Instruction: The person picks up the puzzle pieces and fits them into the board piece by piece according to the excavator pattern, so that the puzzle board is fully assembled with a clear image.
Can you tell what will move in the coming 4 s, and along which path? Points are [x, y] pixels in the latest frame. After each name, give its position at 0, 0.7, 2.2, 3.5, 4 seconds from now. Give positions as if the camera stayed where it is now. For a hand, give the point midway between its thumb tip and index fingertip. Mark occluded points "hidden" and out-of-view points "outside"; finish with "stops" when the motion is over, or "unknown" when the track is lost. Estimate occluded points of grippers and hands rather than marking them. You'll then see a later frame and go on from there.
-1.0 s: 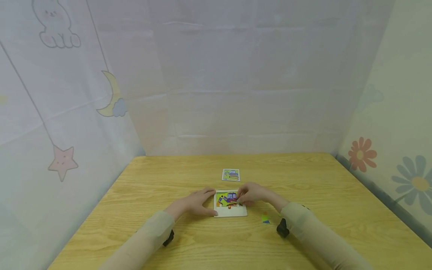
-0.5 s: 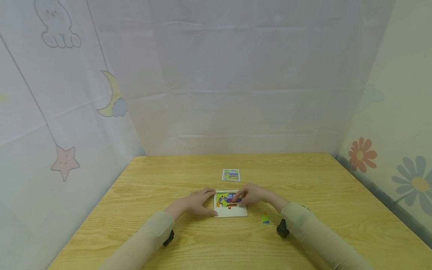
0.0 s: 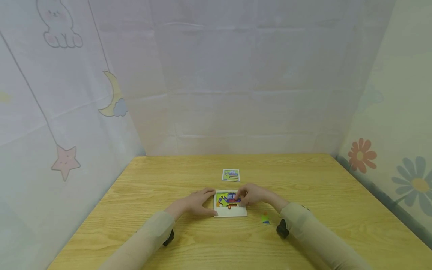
right hand: [232, 203] [240, 194] [259, 210] [261, 217] [258, 214]

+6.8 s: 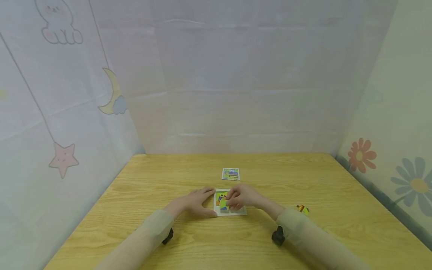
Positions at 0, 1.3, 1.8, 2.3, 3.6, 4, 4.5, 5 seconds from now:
right hand: [221, 202] [217, 209] [217, 211] [215, 210] [217, 209] [220, 205] [228, 196] [245, 194]

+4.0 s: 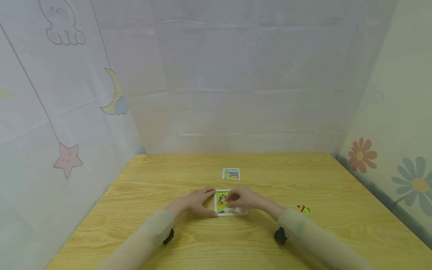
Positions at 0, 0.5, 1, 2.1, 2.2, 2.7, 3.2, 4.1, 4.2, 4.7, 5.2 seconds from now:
green edge puzzle piece with track tip: hidden hidden [288, 215] [288, 215] [288, 215] [288, 215] [286, 214] [286, 215] [286, 215] [282, 211] [277, 208]
right hand: [221, 204] [229, 195] [246, 193] [268, 202] [270, 203] [277, 207] [281, 213] [283, 216] [283, 216] [280, 209] [273, 206]

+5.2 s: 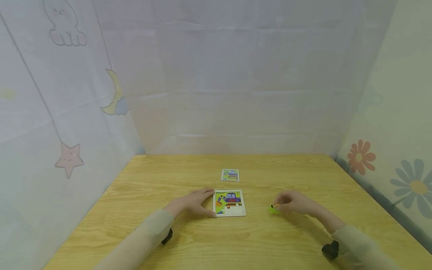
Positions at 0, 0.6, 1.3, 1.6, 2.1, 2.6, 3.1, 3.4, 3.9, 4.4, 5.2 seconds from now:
green edge puzzle piece with track tip: [275, 209] [262, 205] [246, 201] [241, 202] [233, 203] [228, 206] [228, 207] stops
right hand: [271, 207] [259, 203] [245, 198] [238, 199] [231, 201] [227, 202] [225, 204] [225, 205] [224, 206] [224, 211] [223, 212]

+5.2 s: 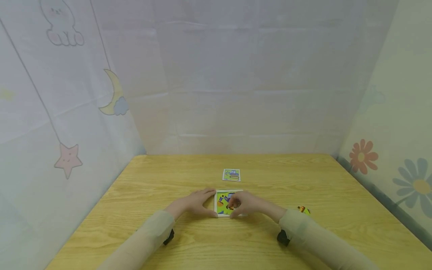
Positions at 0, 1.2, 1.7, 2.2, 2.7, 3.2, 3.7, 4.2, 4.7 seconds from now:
right hand: [224, 213] [226, 211] [226, 211] [227, 211] [229, 205] [241, 197] [255, 192] [272, 193] [287, 200]

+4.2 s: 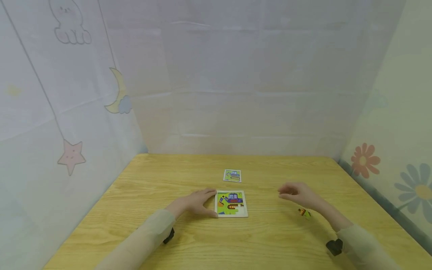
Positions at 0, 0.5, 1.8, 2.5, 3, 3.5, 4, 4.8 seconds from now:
puzzle piece with red and yellow track: [305, 213] [305, 213] [302, 212] [289, 204] [279, 201] [268, 198] [261, 194] [248, 197]
right hand: [274, 195] [288, 202] [299, 215] [285, 202] [275, 199] [266, 196] [257, 192] [244, 197]

